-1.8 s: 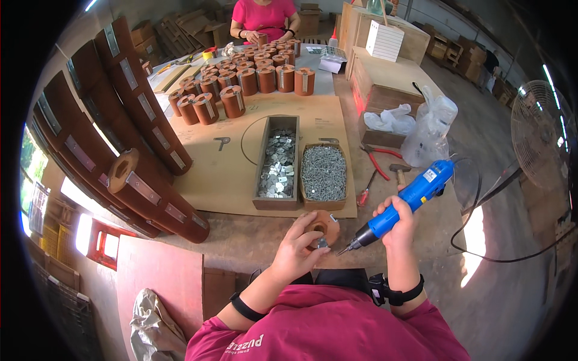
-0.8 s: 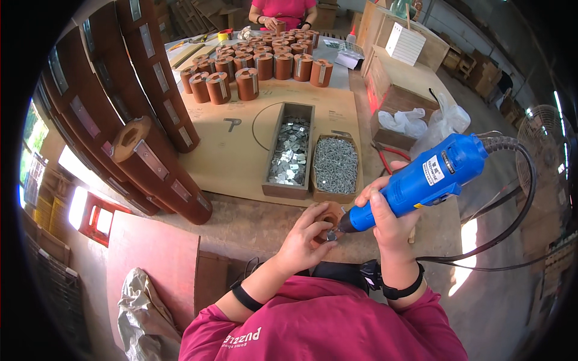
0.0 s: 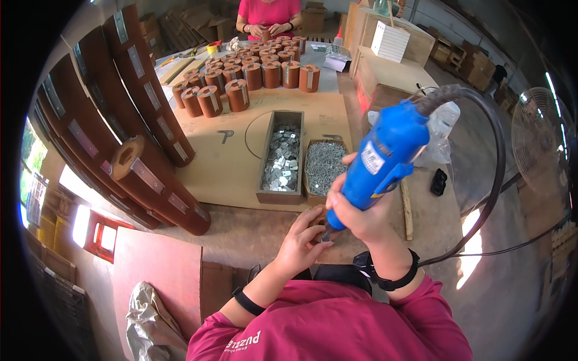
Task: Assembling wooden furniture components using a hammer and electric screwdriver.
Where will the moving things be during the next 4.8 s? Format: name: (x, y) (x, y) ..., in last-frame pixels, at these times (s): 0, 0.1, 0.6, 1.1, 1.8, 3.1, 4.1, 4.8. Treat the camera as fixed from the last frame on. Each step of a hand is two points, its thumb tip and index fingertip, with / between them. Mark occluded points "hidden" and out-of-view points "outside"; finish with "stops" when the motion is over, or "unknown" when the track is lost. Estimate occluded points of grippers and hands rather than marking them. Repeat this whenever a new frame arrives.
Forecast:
blue electric screwdriver: (379, 164) (398, 163) (387, 205) (376, 212) (375, 213) (377, 213) (368, 209) (433, 175)
small square metal plate: (325, 238) (324, 238) hidden hidden (305, 215) (307, 216) (312, 213) (312, 213)
small square metal plate: hidden hidden hidden hidden hidden (322, 239) (308, 234) (308, 234)
left hand: (329, 248)/(325, 231) (328, 245)/(325, 229) (320, 242)/(320, 224) (331, 245)/(323, 217) (285, 174)/(282, 170) (322, 245)/(320, 230) (315, 181)/(312, 174) (321, 204)/(322, 195)
right hand: (334, 195)/(352, 159) (358, 186)/(373, 153) (380, 200)/(381, 199) (368, 208)/(371, 209) (367, 208)/(369, 209) (369, 209)/(370, 210) (358, 206)/(361, 206) (413, 176)/(418, 158)

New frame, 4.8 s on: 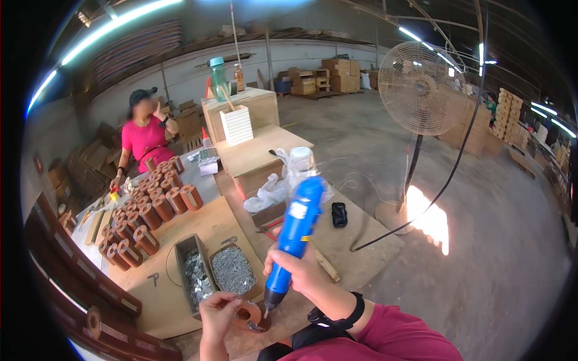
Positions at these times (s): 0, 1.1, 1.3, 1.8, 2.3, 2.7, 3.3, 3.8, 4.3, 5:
blue electric screwdriver: (294, 236) (311, 265) (282, 268) (248, 265) (224, 262) (216, 263) (230, 258) (290, 252) (302, 276) (300, 277)
brown wooden cylinder with center hole: (250, 316) (250, 316) (250, 316) (251, 315) (254, 316) (260, 314) stops
small square metal plate: (233, 313) (233, 313) (233, 313) hidden hidden hidden hidden hidden (258, 300) (267, 302)
small square metal plate: (254, 326) hidden hidden (266, 322) (266, 321) (270, 320) (271, 320) (267, 322) (260, 319) (250, 313)
left hand: (239, 302)/(235, 296) (260, 327)/(260, 325) (262, 330)/(261, 328) (252, 329)/(254, 315) (266, 324)/(247, 310) (273, 321)/(253, 313) (272, 321)/(254, 314) (265, 324)/(249, 316) (261, 324)/(246, 318) (213, 280)/(209, 274)
right hand: (273, 252)/(277, 231) (293, 286)/(289, 235) (258, 296)/(255, 243) unknown

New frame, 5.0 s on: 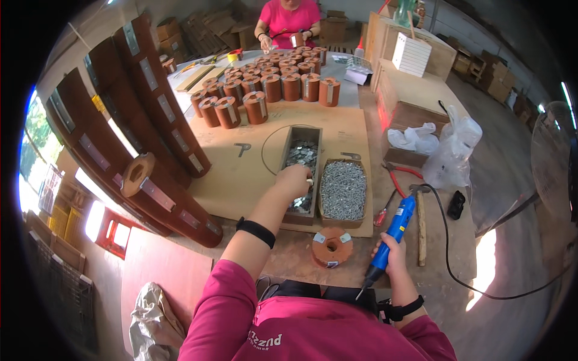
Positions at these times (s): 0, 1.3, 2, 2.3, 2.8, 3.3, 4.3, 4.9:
left hand: (308, 184)/(308, 176) (326, 266)/(326, 253) (314, 257)/(316, 252) (327, 264)/(333, 260) (332, 267)/(334, 257) (331, 267)/(332, 252) (338, 201)/(339, 192) (335, 200)/(331, 196)

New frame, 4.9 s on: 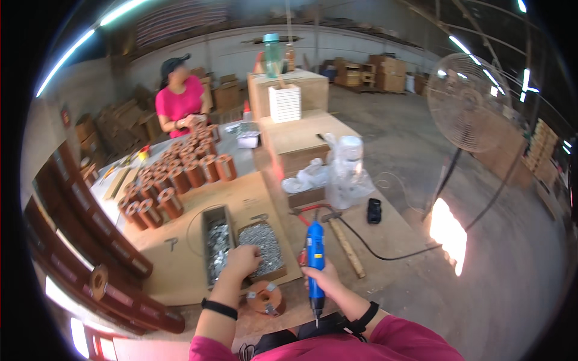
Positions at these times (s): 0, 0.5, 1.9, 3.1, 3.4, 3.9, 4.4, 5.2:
blue electric screwdriver: (315, 266) (377, 231) (228, 244) (201, 265) (211, 250) (219, 246) (191, 245) (207, 264)
left hand: (261, 259)/(257, 256) (278, 296)/(275, 291) (272, 307)/(271, 296) (275, 313)/(275, 299) (272, 312)/(267, 301) (278, 309)/(263, 289) (280, 312)/(268, 299) (287, 311)/(274, 298)
right hand: (304, 268)/(310, 261) (337, 251)/(349, 215) (258, 267)/(268, 243) (249, 280)/(258, 242) (242, 278)/(247, 268) (236, 282)/(238, 253) (231, 278)/(233, 249) (247, 276)/(249, 245)

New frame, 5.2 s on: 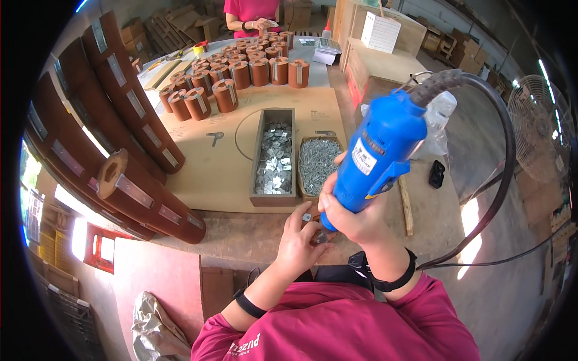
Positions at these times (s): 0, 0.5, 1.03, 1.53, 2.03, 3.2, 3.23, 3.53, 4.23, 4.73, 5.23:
blue electric screwdriver: (372, 161) (406, 173) (378, 191) (377, 177) stops
red-handled manual screwdriver: (363, 187) (363, 187) (363, 187) (363, 187) (363, 187) (375, 207) (375, 208) (357, 218) (342, 210) (325, 215) (297, 223)
left hand: (329, 247)/(321, 228) (327, 245)/(318, 226) (324, 246)/(320, 229) (319, 248)/(304, 206) (319, 247)/(302, 211) (321, 249)/(317, 234) (322, 249)/(318, 234) (324, 248)/(318, 233) (326, 245)/(321, 230) (316, 249)/(316, 233) (321, 244)/(307, 215)
right hand: (325, 196)/(341, 156) (393, 174)/(403, 162) (372, 198)/(382, 182) (334, 221)/(335, 202) (332, 222)/(333, 208) (380, 193)/(380, 185) (379, 194)/(379, 189) (366, 192)/(361, 204) (327, 203)/(332, 198) (312, 211)/(313, 208) (277, 220)/(289, 215)

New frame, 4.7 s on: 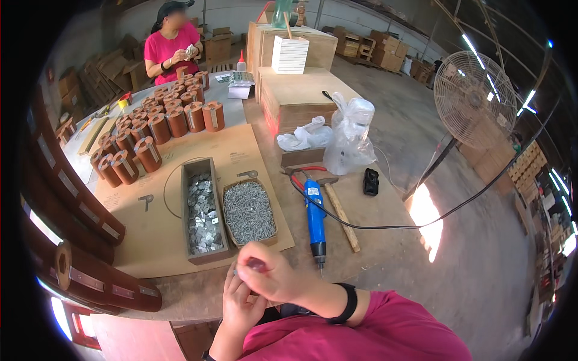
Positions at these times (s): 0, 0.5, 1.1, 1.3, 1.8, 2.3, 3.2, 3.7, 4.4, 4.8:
red-handled manual screwdriver: (255, 267) (229, 283) (282, 263) (275, 268) (262, 274) (263, 269) (263, 259) (285, 255) (284, 275) (279, 278)
left hand: (265, 294)/(259, 279) (266, 290)/(246, 264) (271, 291)/(262, 280) (271, 291)/(261, 282) (275, 290)/(263, 281) (276, 293)/(267, 280) (269, 295)/(263, 283) (268, 296)/(262, 278) (271, 305)/(258, 285) (271, 299)/(258, 286)
right hand: (240, 267)/(241, 264) (210, 284)/(220, 277) (259, 258)/(265, 253) (255, 259)/(260, 259) (250, 257)/(250, 271) (266, 245)/(275, 258) (259, 270)/(268, 268) (285, 229)/(284, 239) (279, 251)/(286, 266) (272, 255)/(279, 270)

